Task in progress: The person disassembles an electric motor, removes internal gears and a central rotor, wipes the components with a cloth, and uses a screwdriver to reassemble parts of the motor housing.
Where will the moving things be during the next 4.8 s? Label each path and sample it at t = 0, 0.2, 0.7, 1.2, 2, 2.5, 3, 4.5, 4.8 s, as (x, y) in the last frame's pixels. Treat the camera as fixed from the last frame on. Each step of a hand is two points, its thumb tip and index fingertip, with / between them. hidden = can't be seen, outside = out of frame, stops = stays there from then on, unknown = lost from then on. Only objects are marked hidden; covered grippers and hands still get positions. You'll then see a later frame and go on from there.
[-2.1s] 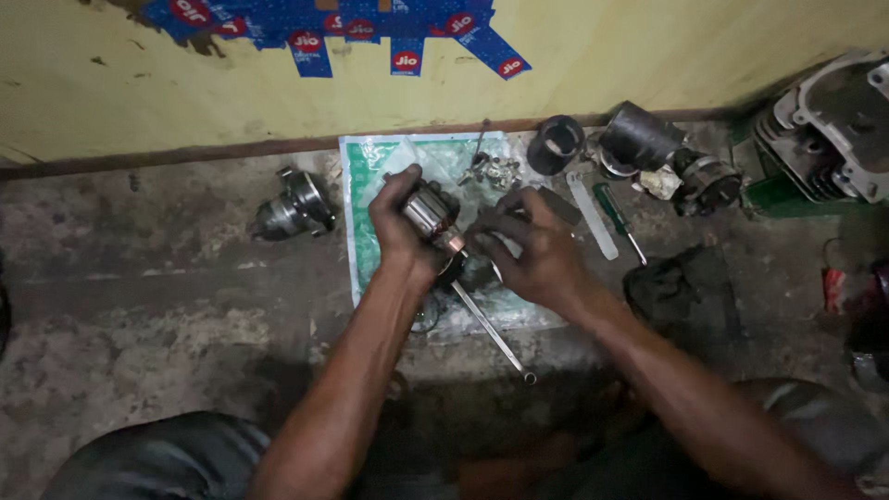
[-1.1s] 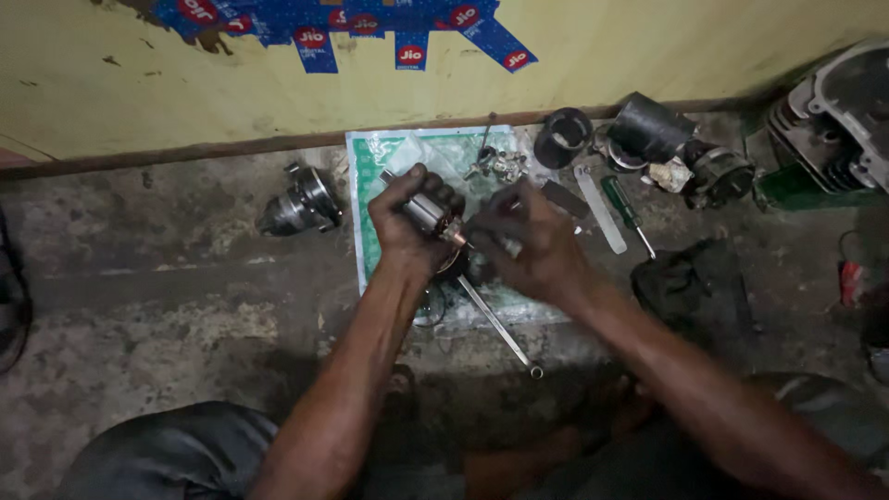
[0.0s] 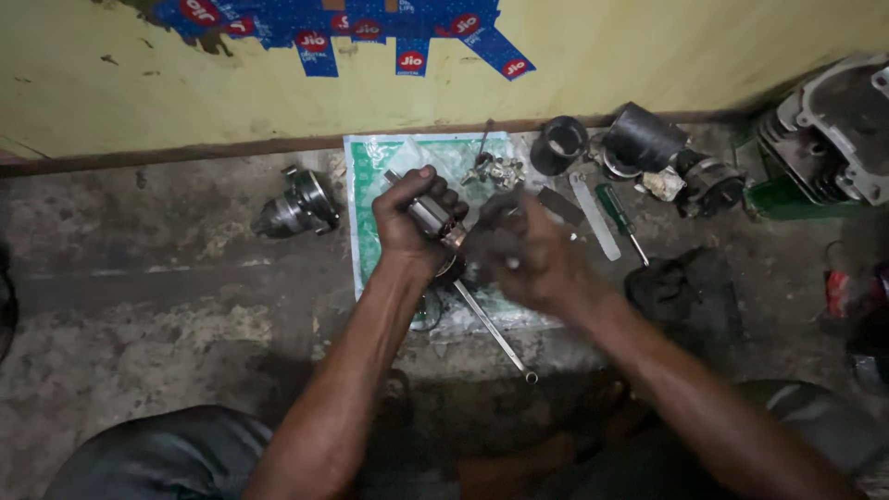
left hand: (425, 172)/(423, 184) (424, 173)/(424, 182) (417, 158)/(419, 176) (420, 150)/(428, 178) (425, 150)/(430, 178) (424, 150)/(428, 170) (415, 142)/(419, 172) (421, 154)/(424, 169) (412, 149)/(416, 178)
right hand: (483, 262)/(468, 247) (482, 262)/(472, 246) (489, 237)/(487, 221) (492, 243)/(481, 223) (494, 232)/(489, 212) (484, 245)/(477, 235) (491, 244)/(487, 226) (482, 249)/(473, 229) (519, 208)/(516, 191)

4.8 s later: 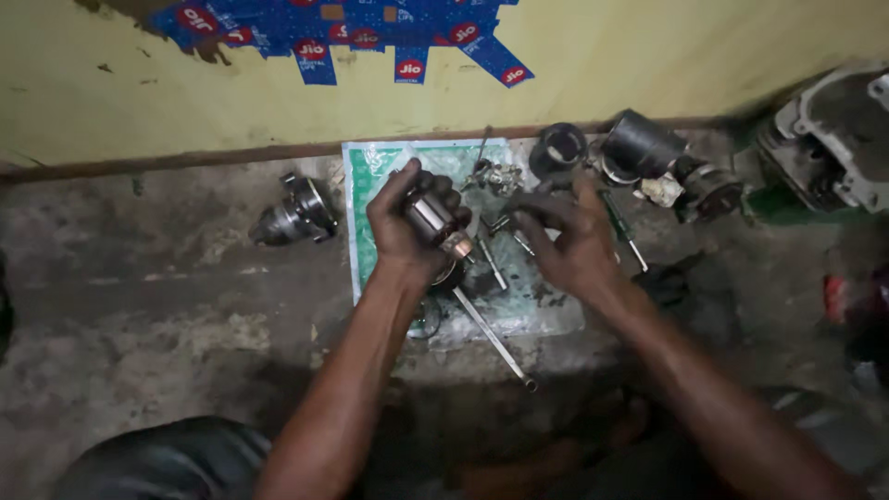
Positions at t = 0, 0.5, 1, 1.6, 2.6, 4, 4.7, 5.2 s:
left hand: (413, 157)/(417, 186) (421, 159)/(420, 187) (422, 166)/(424, 183) (421, 163)/(423, 180) (422, 163)/(421, 180) (440, 177)/(438, 188) (432, 189)/(433, 194) (429, 190)/(425, 200)
right hand: (519, 216)/(515, 199) (465, 273)/(458, 252) (477, 255)/(471, 244) (488, 247)/(483, 226) (459, 275)/(456, 264) (489, 260)/(476, 249) (466, 279)/(457, 260) (466, 271)/(463, 265)

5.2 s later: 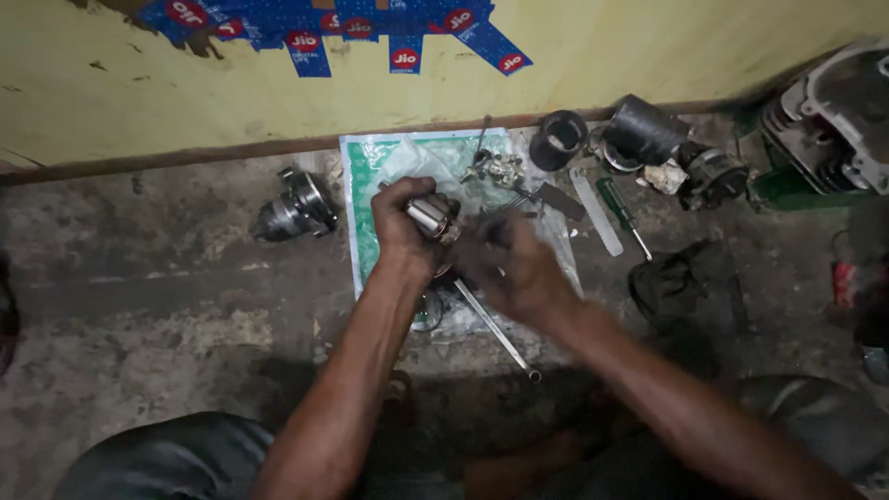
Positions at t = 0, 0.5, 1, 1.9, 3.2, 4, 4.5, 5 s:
metal motor rotor with copper commutator: (429, 217) (426, 215) (422, 210) (408, 207) (428, 219) stops
left hand: (424, 183)/(420, 193) (401, 155)/(412, 187) (411, 161)/(412, 178) (395, 170)/(395, 174) (426, 179)/(424, 182) (449, 182)/(435, 185) (419, 195)/(413, 200) (433, 191)/(425, 194)
right hand: (461, 263)/(458, 257) (507, 212)/(508, 198) (468, 235)/(466, 214) (490, 209)/(499, 190) (477, 244)/(473, 227) (473, 255)/(462, 241) (499, 220)/(497, 208) (463, 258)/(459, 245)

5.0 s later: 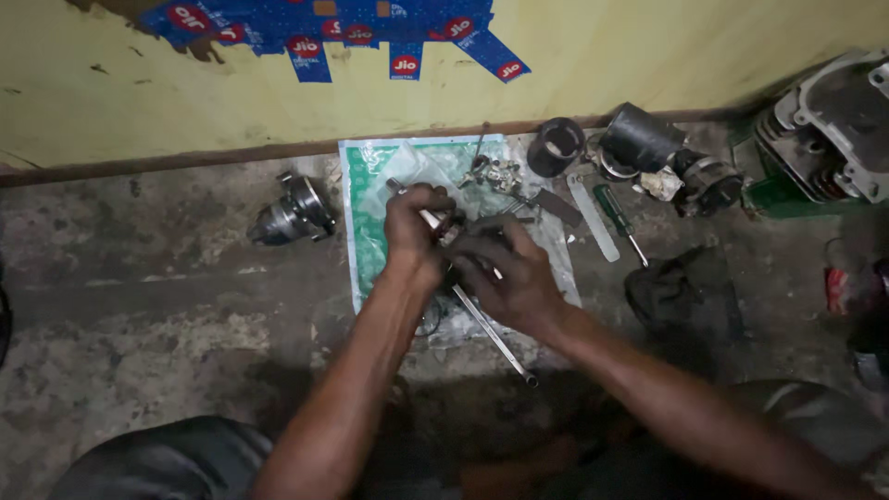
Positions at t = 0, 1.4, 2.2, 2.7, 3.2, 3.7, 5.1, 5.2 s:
left hand: (432, 197)/(425, 200) (413, 213)/(411, 203) (420, 214)/(415, 198) (418, 208)/(417, 199) (419, 205)/(415, 192) (416, 206)/(420, 188) stops
right hand: (462, 264)/(458, 250) (501, 234)/(494, 216) (470, 255)/(465, 240) (464, 259)/(461, 240) (462, 256)/(461, 240) (452, 266)/(454, 251) stops

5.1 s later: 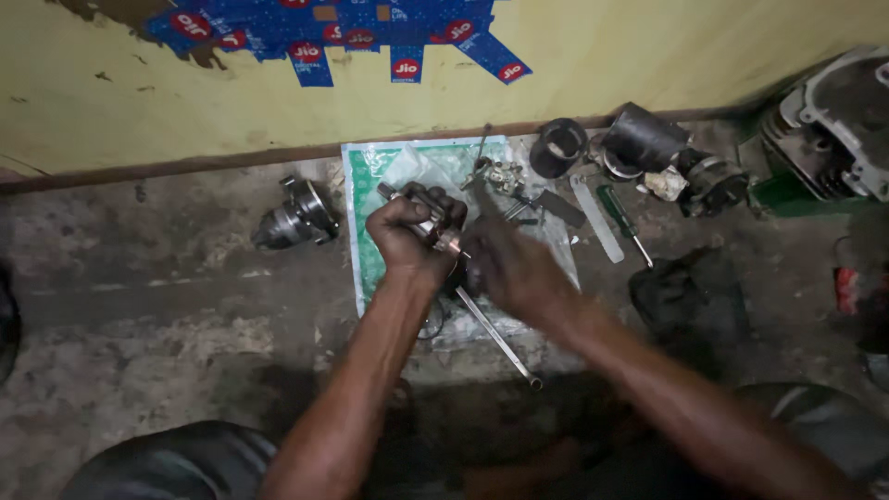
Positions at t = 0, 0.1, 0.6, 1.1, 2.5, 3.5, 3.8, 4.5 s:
left hand: (413, 210)/(413, 207) (413, 210)/(416, 203) (406, 209)/(409, 206) (428, 198)/(436, 192) (421, 217)/(424, 203) (418, 209)/(423, 194) (415, 209)/(420, 190) (405, 208)/(419, 182)
right hand: (452, 273)/(449, 249) (455, 269)/(452, 251) (509, 216)/(514, 170) (459, 263)/(456, 242) (477, 244)/(492, 186) (494, 229)/(502, 178) (524, 213)/(526, 196) (513, 217)/(510, 202)

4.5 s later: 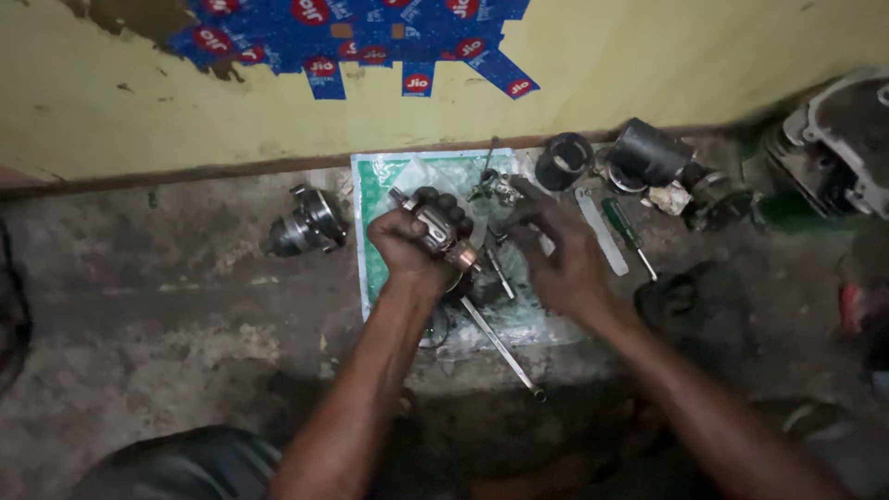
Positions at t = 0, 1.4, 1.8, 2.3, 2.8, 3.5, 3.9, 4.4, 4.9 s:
metal motor rotor with copper commutator: (438, 231) (446, 232) (440, 223) (452, 217) stops
left hand: (411, 224)/(425, 198) (447, 209)/(433, 203) (441, 204)/(430, 199) (465, 202)/(460, 202) (466, 205)/(454, 179) (475, 191)/(460, 188) (474, 189)/(457, 186) (460, 187)/(449, 184) (460, 196)/(445, 188)
right hand: (517, 233)/(514, 219) (490, 244)/(492, 233) (483, 257)/(485, 245) (515, 229)/(512, 216) (494, 256)/(491, 243) (498, 256)/(496, 238) (507, 247)/(500, 232) (489, 275)/(487, 253) (491, 254)/(491, 237)

